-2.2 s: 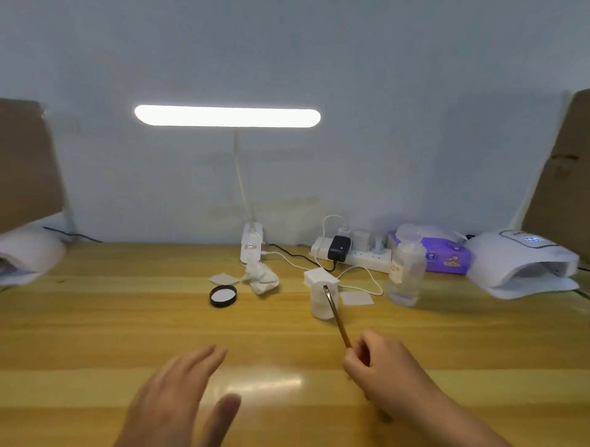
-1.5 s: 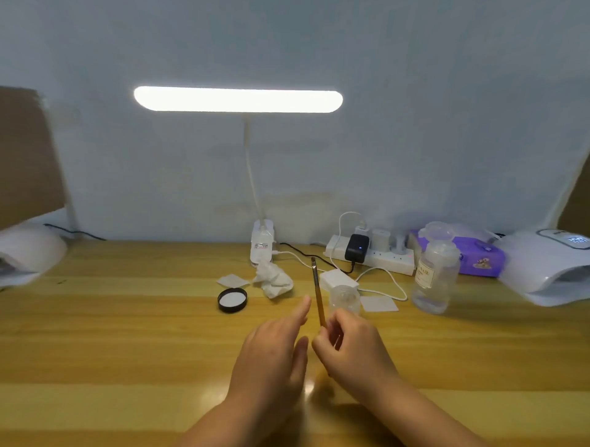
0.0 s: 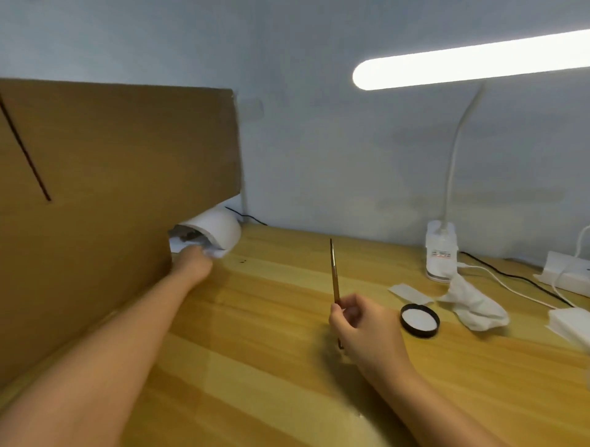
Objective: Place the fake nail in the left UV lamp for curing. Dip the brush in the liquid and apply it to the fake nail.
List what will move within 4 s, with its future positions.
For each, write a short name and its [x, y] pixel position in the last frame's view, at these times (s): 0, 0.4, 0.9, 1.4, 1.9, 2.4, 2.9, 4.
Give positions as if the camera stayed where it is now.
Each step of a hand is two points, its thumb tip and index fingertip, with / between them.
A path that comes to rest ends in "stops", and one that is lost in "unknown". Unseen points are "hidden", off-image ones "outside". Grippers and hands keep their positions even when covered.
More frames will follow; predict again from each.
brown-handled nail brush: [336, 293] [334, 296] [333, 296] [338, 287] [511, 308] outside outside outside
wooden nail stand holder: hidden hidden hidden [197, 257] [261, 270] [573, 376] outside outside
pink fake nail on metal stand: hidden hidden hidden hidden [238, 275] [508, 351] [532, 376] hidden
left hand: [203, 254]/[204, 249] [197, 240]/[188, 236] [200, 236]/[190, 238] [186, 267]/[174, 267] [248, 287]/[226, 271] [519, 377]/[509, 350] [535, 407]/[527, 375] outside
right hand: [331, 305]/[332, 312] [327, 309]/[330, 313] [327, 310]/[331, 316] [334, 302]/[334, 311] [504, 322]/[507, 338] outside outside outside

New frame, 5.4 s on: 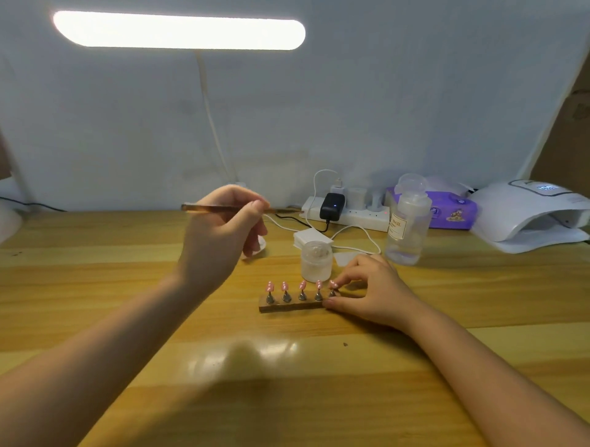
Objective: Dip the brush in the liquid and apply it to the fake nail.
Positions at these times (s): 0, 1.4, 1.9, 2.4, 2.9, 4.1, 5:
brown-handled nail brush: [235, 208] [300, 222] [296, 216] [289, 213] [277, 207] [273, 222] [246, 273]
wooden nail stand holder: [300, 305] [302, 300] [303, 299] [303, 299] [304, 299] [303, 298] [308, 296]
left hand: [259, 202]/[266, 209] [307, 223]/[307, 231] [301, 216]/[304, 225] [293, 208]/[296, 217] [281, 201]/[288, 209] [277, 218]/[281, 223] [256, 254]/[261, 254]
right hand: [322, 301]/[331, 291] [323, 297]/[331, 288] [325, 297]/[332, 288] [325, 298]/[332, 287] [324, 297]/[331, 287] [324, 298]/[331, 289] [306, 280]/[320, 292]

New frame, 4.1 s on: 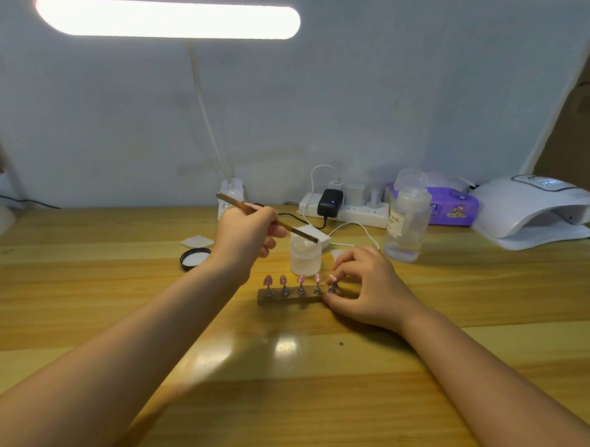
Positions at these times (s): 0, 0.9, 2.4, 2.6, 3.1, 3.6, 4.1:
brown-handled nail brush: [267, 218] [238, 270] [271, 287] [274, 287] [268, 290] [264, 284] [262, 281]
wooden nail stand holder: [298, 296] [300, 294] [323, 293] stops
pink fake nail on metal stand: [268, 284] [268, 284] [317, 244] [315, 245] [316, 247] [324, 241] [318, 257]
left hand: [272, 214]/[276, 219] [249, 250]/[253, 251] [289, 272]/[296, 255] [292, 274]/[299, 255] [285, 273]/[297, 260] [279, 267]/[291, 257] [284, 273]/[286, 261]
right hand: [319, 296]/[327, 287] [301, 277]/[316, 289] [325, 249]/[323, 238] [322, 249]/[320, 241] [323, 251]/[324, 241] [331, 244]/[331, 238] [323, 261]/[325, 267]

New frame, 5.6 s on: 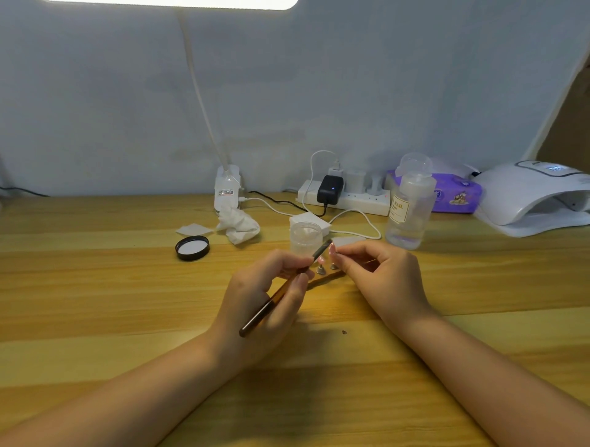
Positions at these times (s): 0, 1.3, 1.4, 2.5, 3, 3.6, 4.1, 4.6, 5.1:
brown-handled nail brush: [285, 288] [267, 276] [269, 275] [278, 283] [271, 288] [273, 278] [272, 277] [275, 287] [275, 292]
left hand: [306, 272]/[313, 256] [285, 258]/[299, 254] [287, 259]/[299, 252] [296, 270]/[311, 261] [292, 272]/[308, 267] [291, 260]/[304, 254] [288, 261]/[303, 258] [292, 271]/[310, 268] [293, 271]/[312, 267]

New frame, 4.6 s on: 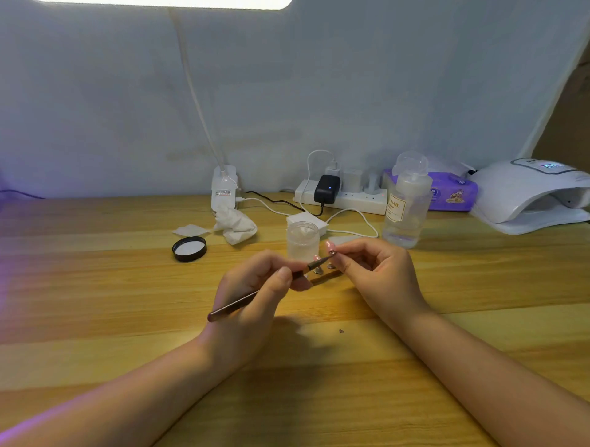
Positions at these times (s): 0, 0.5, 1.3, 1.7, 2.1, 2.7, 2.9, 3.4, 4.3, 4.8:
left hand: [289, 271]/[306, 267] [290, 271]/[308, 267] [291, 264]/[305, 255] [287, 263]/[303, 257] [285, 266]/[304, 265] [284, 259]/[303, 254] [287, 265]/[309, 262] [286, 259]/[302, 250] [289, 262]/[304, 255] [298, 269]/[311, 256]

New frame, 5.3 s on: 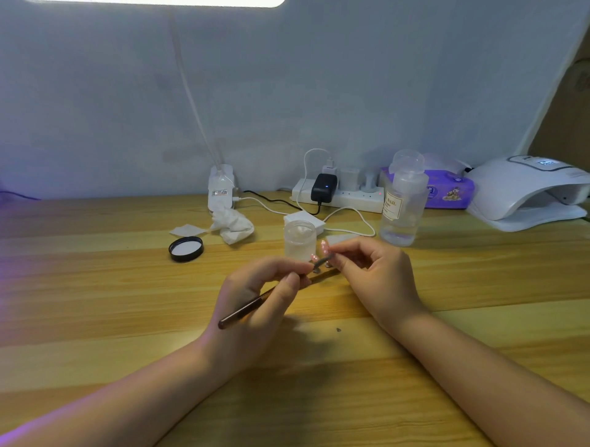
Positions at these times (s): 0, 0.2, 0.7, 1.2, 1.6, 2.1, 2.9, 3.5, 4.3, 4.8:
brown-handled nail brush: [274, 291] [267, 282] [268, 277] [265, 269] [275, 273] [279, 276] [274, 280] stops
pink fake nail on metal stand: [325, 247] [325, 246] [330, 242] [336, 241] [312, 261] [312, 268] stops
left hand: [296, 273]/[312, 265] [285, 263]/[302, 255] [283, 259]/[300, 253] [291, 255]/[298, 252] [281, 285]/[294, 258] [288, 292]/[301, 261] [298, 269]/[301, 265] [297, 261]/[302, 261] [293, 266]/[305, 262] [289, 266]/[303, 257]
right hand: [329, 256]/[326, 245] [328, 255]/[326, 245] [329, 250]/[328, 243] [331, 252]/[332, 242] [308, 267]/[309, 269] [306, 274]/[311, 277] [319, 274]/[321, 264] [319, 266]/[317, 261] stops

